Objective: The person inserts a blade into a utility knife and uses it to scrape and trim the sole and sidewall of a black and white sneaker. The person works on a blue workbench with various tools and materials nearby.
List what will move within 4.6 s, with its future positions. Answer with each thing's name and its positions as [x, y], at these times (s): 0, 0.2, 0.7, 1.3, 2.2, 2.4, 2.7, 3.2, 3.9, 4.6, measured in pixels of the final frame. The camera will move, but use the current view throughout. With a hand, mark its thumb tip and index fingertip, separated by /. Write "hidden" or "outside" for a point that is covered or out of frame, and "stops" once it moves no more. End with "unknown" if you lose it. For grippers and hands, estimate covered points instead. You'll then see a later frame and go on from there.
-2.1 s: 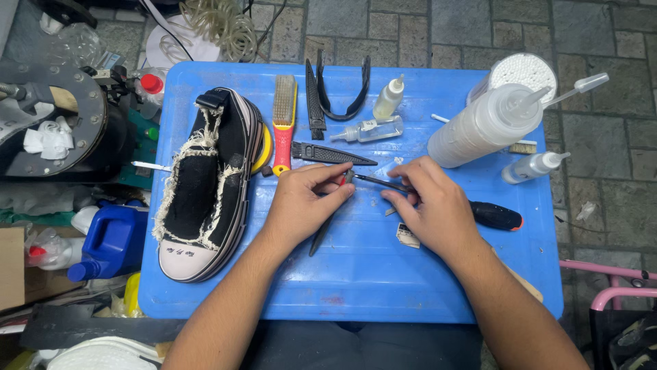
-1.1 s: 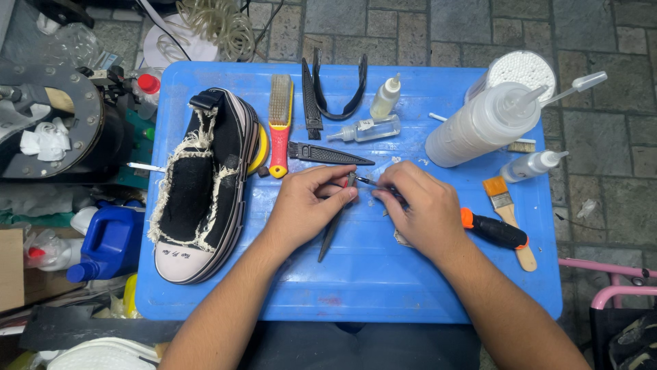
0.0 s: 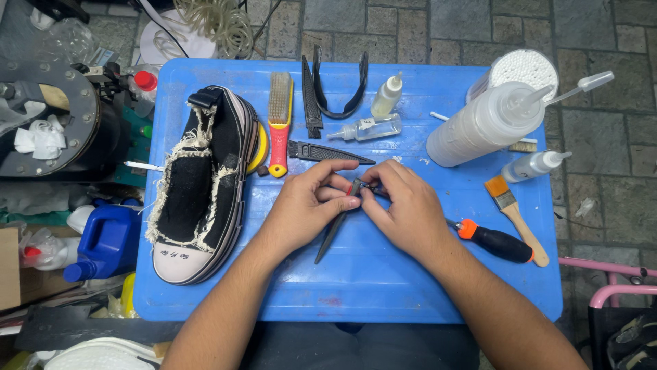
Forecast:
silver and red utility knife: [338, 220] [339, 219] [340, 220] [339, 222] [338, 221] [336, 219] [336, 220] [322, 208] [324, 189] [326, 194]
thin black precision screwdriver: [376, 189] hidden hidden hidden hidden hidden hidden hidden [405, 195] [384, 186]
left hand: [355, 203]/[358, 166] [358, 205]/[357, 168] [359, 206]/[358, 166] [359, 208]/[360, 171] [357, 207]/[358, 177] [357, 206]/[358, 175] [359, 205]/[357, 172] [344, 190]/[340, 165] [340, 195]/[338, 172] [341, 201]/[338, 181]
right hand: [363, 194]/[369, 183] [370, 189]/[370, 184] [366, 191]/[369, 179] [374, 189]/[376, 177] [367, 193]/[370, 174] [367, 196]/[369, 178] [367, 191]/[366, 184] [360, 209]/[358, 193] [413, 210]/[412, 197] [395, 218]/[400, 201]

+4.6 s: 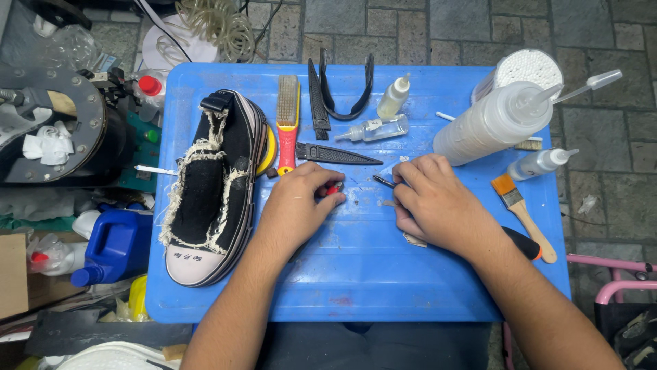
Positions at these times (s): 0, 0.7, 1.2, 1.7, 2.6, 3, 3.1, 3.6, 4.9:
silver and red utility knife: [328, 192] [338, 189] [284, 288] stops
short silver used blade: [388, 202] hidden hidden hidden hidden hidden hidden [324, 182] [324, 182]
left hand: [344, 198]/[341, 179] [348, 199]/[343, 177] [211, 301]/[206, 282] outside outside unknown
right hand: [398, 213]/[403, 197] [349, 155]/[356, 148] [473, 168]/[478, 166] [427, 167]/[428, 165] [361, 182]/[358, 170] [366, 196]/[365, 183] [366, 200]/[365, 190] [370, 222]/[364, 208] [368, 230]/[363, 214]

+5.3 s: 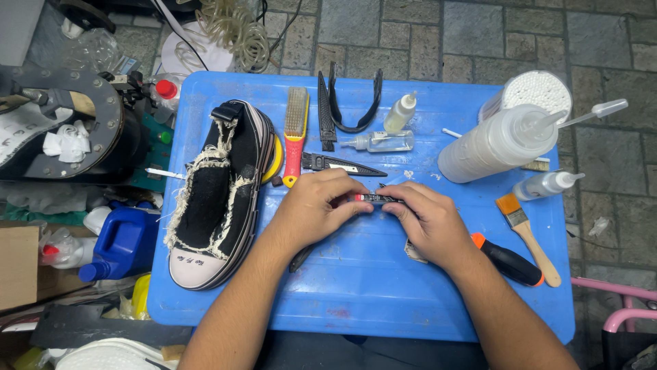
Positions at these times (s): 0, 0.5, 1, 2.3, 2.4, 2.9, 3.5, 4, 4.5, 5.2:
slim spare blade case: [382, 199] [400, 189] [399, 202] [406, 196] [406, 196] [410, 194] [408, 205] stops
left hand: [370, 208]/[363, 193] [339, 190]/[335, 175] [373, 209]/[375, 185] [371, 207]/[371, 174] [372, 206]/[374, 179] [360, 205]/[362, 192] [366, 203]/[367, 192] [363, 197]/[361, 187] [356, 182]/[360, 178] [358, 180]/[366, 176]
right hand: [386, 206]/[383, 191] [397, 196]/[396, 179] [388, 211]/[393, 195] [410, 204]/[415, 189] [410, 205]/[415, 190] [414, 202]/[420, 188] [393, 212]/[393, 195] stops

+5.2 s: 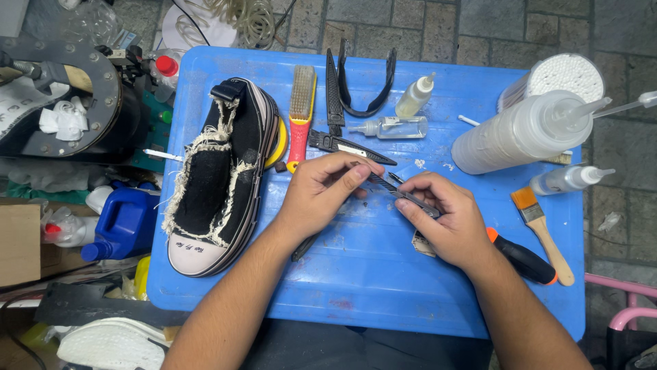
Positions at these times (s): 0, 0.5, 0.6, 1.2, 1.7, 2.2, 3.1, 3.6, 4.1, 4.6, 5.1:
silver and red utility knife: [305, 247] [305, 247] [305, 247] [305, 247] [305, 247] [305, 247] [305, 247] [305, 247] [305, 247] [305, 247] [333, 202]
slim spare blade case: [416, 200] [421, 195] [419, 191] [420, 196] [416, 199] [403, 194] [394, 190] [394, 188] [431, 181] [425, 178] [422, 188]
long dark snap-off blade: [376, 179] [369, 165] [364, 166] [370, 167] [371, 170] [373, 172] [370, 182] [379, 190] [344, 165] [342, 144] [329, 146]
left hand: [365, 173]/[373, 169] [332, 150]/[335, 147] [326, 145]/[329, 144] [332, 150]/[331, 146] [343, 158]/[339, 150] [351, 167]/[348, 156] [343, 161]/[342, 162] [365, 189]/[355, 185] [333, 150]/[327, 153] [337, 125]/[324, 134] [337, 208]/[310, 193]
right hand: [401, 207]/[402, 192] [407, 200]/[407, 181] [411, 198]/[409, 177] [407, 199]/[406, 181] [402, 203]/[402, 183] [400, 206]/[398, 186] [401, 206]/[397, 190] [405, 202]/[402, 188] [419, 183]/[427, 171] [414, 177]/[417, 168] [406, 187]/[406, 175]

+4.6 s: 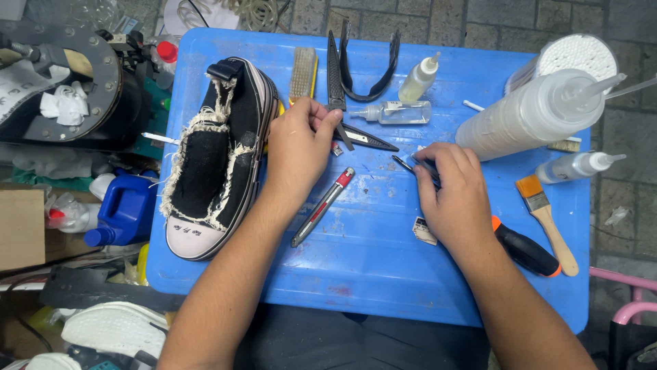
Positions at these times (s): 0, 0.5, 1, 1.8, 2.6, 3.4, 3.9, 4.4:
silver and red utility knife: [322, 207] [333, 193] [357, 217] [387, 185] [377, 207] [399, 182] [386, 156] [397, 163]
long dark snap-off blade: [342, 134] [328, 136] stops
left hand: [338, 115]/[325, 124] [337, 200]/[310, 185] [344, 232]/[338, 213] [396, 193]/[399, 171] [391, 191]/[396, 173] [393, 203]/[388, 169] [364, 150]/[366, 127] [377, 160]/[383, 141]
right hand: [417, 170]/[420, 160] [408, 179]/[409, 168] [387, 207]/[383, 185] [410, 191]/[404, 180] [410, 189]/[402, 174] [428, 186]/[433, 166] [425, 189]/[428, 170] [425, 185]/[427, 175]

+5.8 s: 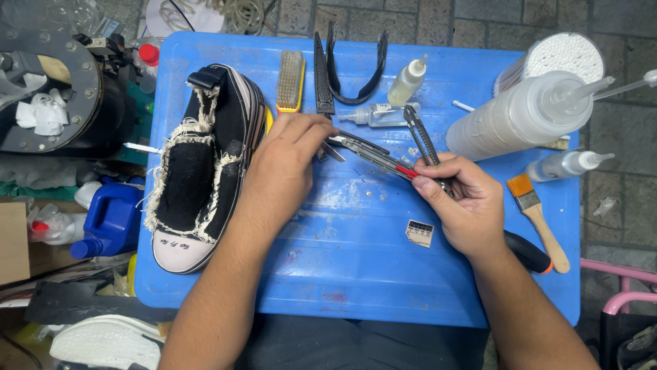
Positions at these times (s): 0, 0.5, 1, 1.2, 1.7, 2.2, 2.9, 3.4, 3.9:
long dark snap-off blade: [333, 151] [324, 131] [315, 111] [307, 120] [346, 139] [370, 157] [377, 164] stops
left hand: [311, 147]/[330, 129] [318, 140]/[334, 125] [310, 129]/[312, 110] [307, 123]/[307, 115] [337, 138]/[340, 133] [341, 150]/[344, 140] [343, 170]/[352, 158] [341, 172]/[353, 154] [338, 180]/[355, 160]

